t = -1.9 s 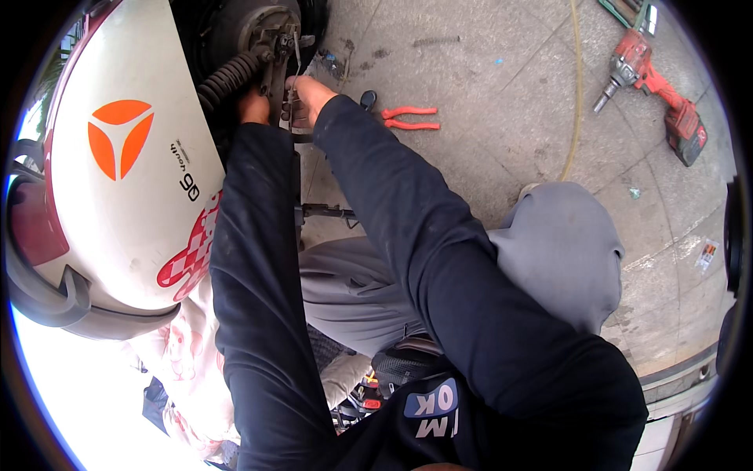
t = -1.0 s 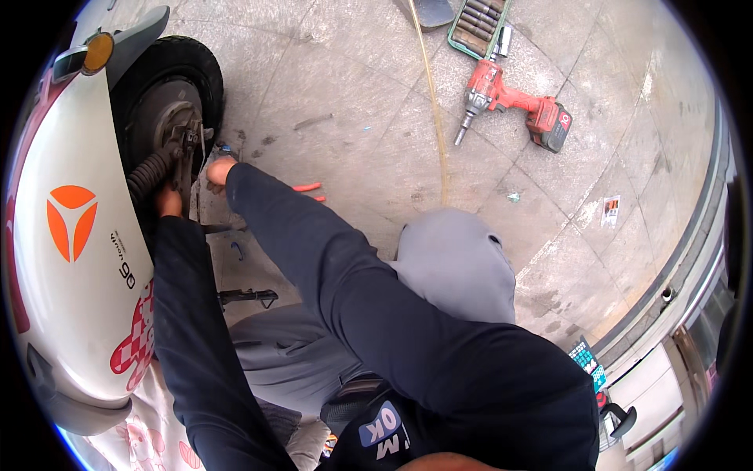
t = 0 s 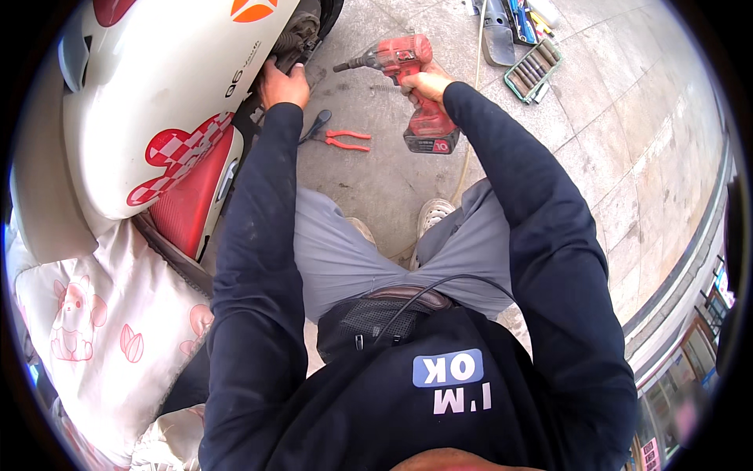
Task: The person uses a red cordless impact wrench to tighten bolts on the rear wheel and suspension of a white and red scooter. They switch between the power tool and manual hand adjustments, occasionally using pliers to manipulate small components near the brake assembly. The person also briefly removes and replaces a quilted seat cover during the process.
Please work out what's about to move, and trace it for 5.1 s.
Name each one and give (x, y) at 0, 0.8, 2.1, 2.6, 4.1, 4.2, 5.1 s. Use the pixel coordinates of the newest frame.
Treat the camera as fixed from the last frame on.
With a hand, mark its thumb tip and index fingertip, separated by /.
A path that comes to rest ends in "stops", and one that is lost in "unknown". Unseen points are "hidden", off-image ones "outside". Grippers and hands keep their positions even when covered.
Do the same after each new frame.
red cordless impact wrench: (412, 77) (329, 111) (349, 108) (358, 109) (355, 94) (354, 92) (333, 113)
dark steel socket: (342, 67) (297, 56) (291, 76) (318, 71) hidden hidden (295, 61)
left hand: (301, 64)/(271, 56) (310, 168)/(279, 133) (307, 97)/(282, 93) (290, 102)/(290, 104) (262, 88)/(259, 83) (261, 88)/(258, 83) (252, 92)/(249, 83)
right hand: (401, 88)/(401, 86) (320, 103)/(316, 106) (331, 111)/(333, 110) (341, 111)/(343, 109) (341, 93)/(342, 91) (338, 90)/(340, 89) (315, 114)/(317, 115)

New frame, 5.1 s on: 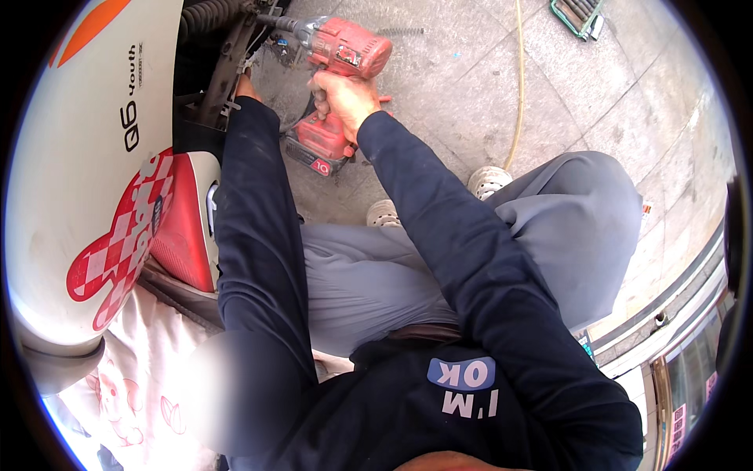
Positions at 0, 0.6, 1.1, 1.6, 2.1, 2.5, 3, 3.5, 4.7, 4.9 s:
red cordless impact wrench: (339, 77) (332, 70) (331, 75) (328, 80) (319, 76) (312, 83) (358, 89) hidden hidden hidden
dark steel socket: (269, 20) (263, 13) (267, 16) (267, 21) (266, 14) (262, 19) (319, 11) hidden hidden hidden
left hand: (236, 69)/(231, 60) (236, 67)/(233, 62) (232, 69)/(231, 64) (263, 69)/(263, 75) (258, 108)/(274, 117) (275, 120)/(283, 121) (279, 110)/(284, 112) unknown
right hand: (313, 82)/(317, 83) (308, 79)/(311, 78) (302, 79)/(303, 79) (306, 86)/(308, 89) (296, 82)/(288, 75) (293, 79)/(293, 86) (332, 85)/(335, 90) unknown

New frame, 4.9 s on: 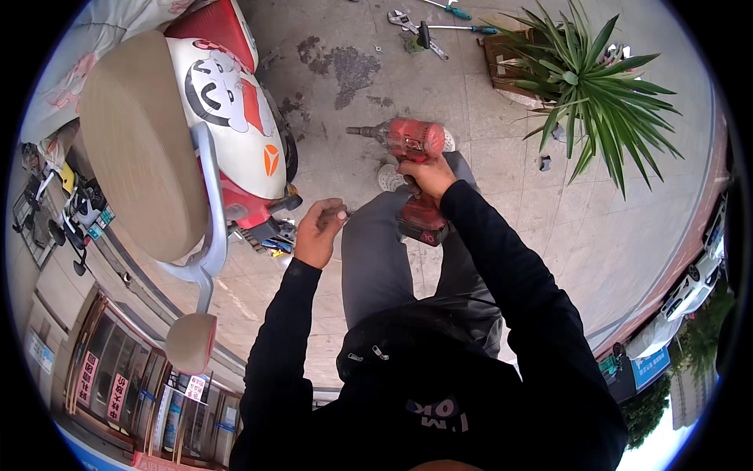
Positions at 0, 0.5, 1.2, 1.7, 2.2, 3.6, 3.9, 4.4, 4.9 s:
red cordless impact wrench: (419, 159) (329, 108) (327, 118) (328, 116) (328, 117) (338, 91) (354, 70) (358, 76) (334, 96)
dark steel socket: (356, 131) (293, 110) (291, 119) (289, 118) (285, 118) (296, 99) (322, 106) (325, 109) (311, 129)
left hand: (343, 213)/(340, 202) (297, 137)/(293, 138) (282, 136)/(280, 136) (324, 138)/(317, 145) (330, 139)/(333, 140) (323, 169)/(309, 168) (288, 168)/(269, 176) (287, 174)/(274, 185) (309, 171)/(300, 171)
right hand: (397, 170)/(401, 165) (318, 116)/(320, 114) (316, 125)/(318, 123) (318, 124)/(319, 122) (318, 125)/(321, 122) (325, 97)/(325, 96) (357, 84)/(355, 80) (362, 89)/(357, 83) (337, 109)/(336, 104)

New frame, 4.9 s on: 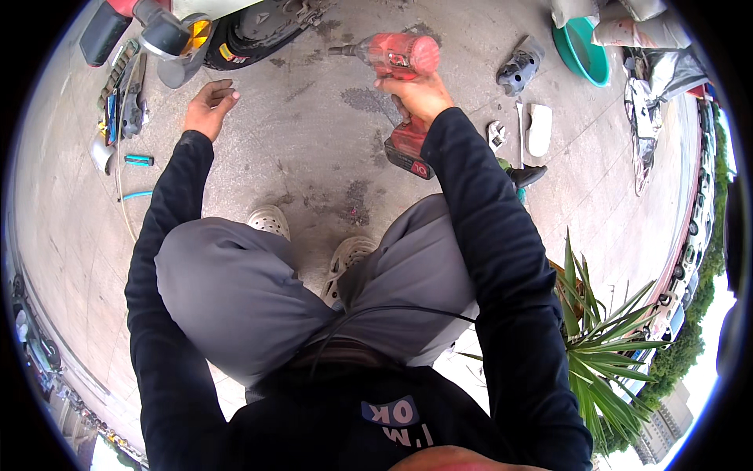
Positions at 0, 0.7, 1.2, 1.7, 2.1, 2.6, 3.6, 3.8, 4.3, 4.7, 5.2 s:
red cordless impact wrench: (402, 78) (316, 96) (266, 147) (329, 144) (353, 160) (326, 164) (251, 262) (336, 194) (388, 81) (357, 91) (348, 91)
dark steel socket: (338, 51) (236, 107) (129, 201) (149, 141) (142, 152) stops
shiny chrome socket: hidden hidden hidden hidden hidden (113, 58) (148, 226) (220, 153) (360, 13) (335, 31) (328, 33)
left hand: (236, 94)/(229, 83) (245, 121)/(238, 103) (138, 194)/(133, 195) (153, 146)/(153, 135) (122, 67)/(112, 67) (120, 58)/(114, 62) (146, 179)/(154, 219) (198, 100)/(220, 125) (333, 122)/(312, 110) (320, 142)/(299, 118) (317, 155)/(283, 116)
right hand: (379, 89)/(385, 84) (296, 126)/(292, 112) (272, 159)/(273, 146) (305, 154)/(311, 148) (299, 155)/(312, 153) (300, 163)/(313, 165) (242, 267)/(226, 211) (312, 196)/(302, 156) (364, 71)/(368, 72) (340, 88)/(340, 83) (331, 89)/(327, 80)

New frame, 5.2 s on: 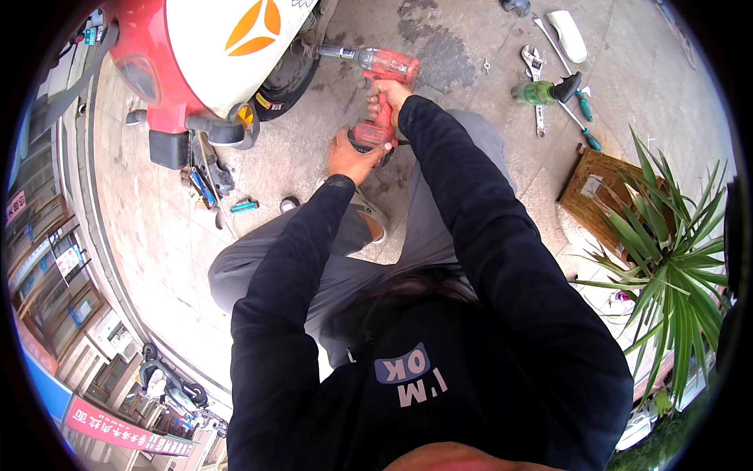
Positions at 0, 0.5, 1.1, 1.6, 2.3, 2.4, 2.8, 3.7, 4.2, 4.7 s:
red cordless impact wrench: (382, 86) (382, 82) (381, 84) (379, 83) (327, 171) (267, 209) (123, 240) (214, 61) stops
shiny chrome socket: (337, 52) (336, 50) (333, 51) (334, 51) (271, 178) (214, 231) (220, 156) (252, 39) stops
left hand: (385, 146)/(344, 128) (392, 141)/(346, 122) (389, 141)/(345, 123) (391, 142)/(347, 124) (215, 319)/(199, 302) (215, 318)/(197, 304) (97, 226)/(97, 216) (227, 50)/(244, 48) (224, 50)/(233, 57) (229, 50)/(239, 53)
right hand: (368, 91)/(361, 85) (365, 89)/(363, 84) (363, 89)/(365, 86) (365, 88)/(367, 86) (332, 180)/(326, 175) (273, 229)/(269, 220) (109, 256)/(87, 223) (146, 76)/(144, 45) (143, 81)/(145, 45) (144, 82)/(141, 47)

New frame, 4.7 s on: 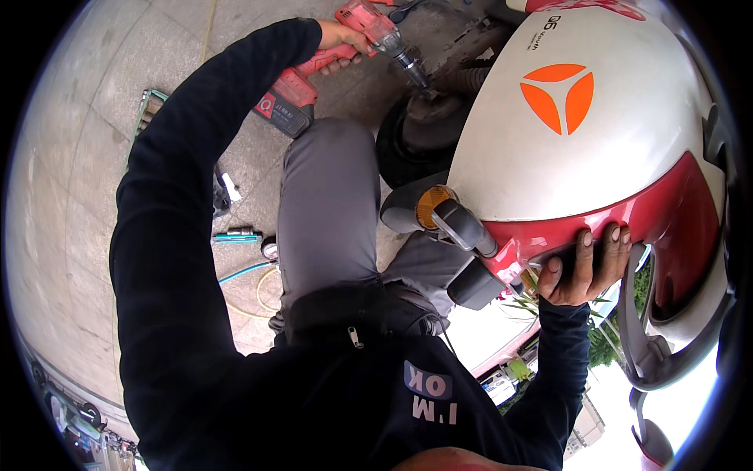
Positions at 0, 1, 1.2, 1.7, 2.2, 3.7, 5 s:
red cordless impact wrench: (341, 47) (340, 53) (338, 53) (338, 54) (337, 55) (212, 58) (212, 58)
left hand: (371, 50)/(369, 58) (372, 51)/(357, 61) (371, 50)/(355, 60) (372, 54)/(362, 60) (372, 55)/(358, 61) (376, 83)/(385, 52) (416, 81)/(457, 57)
right hand: (562, 267)/(590, 228) (564, 267)/(595, 229) (564, 266)/(596, 229) (564, 266)/(594, 228) (563, 267)/(593, 229) (568, 275)/(604, 237) (569, 279)/(602, 240)

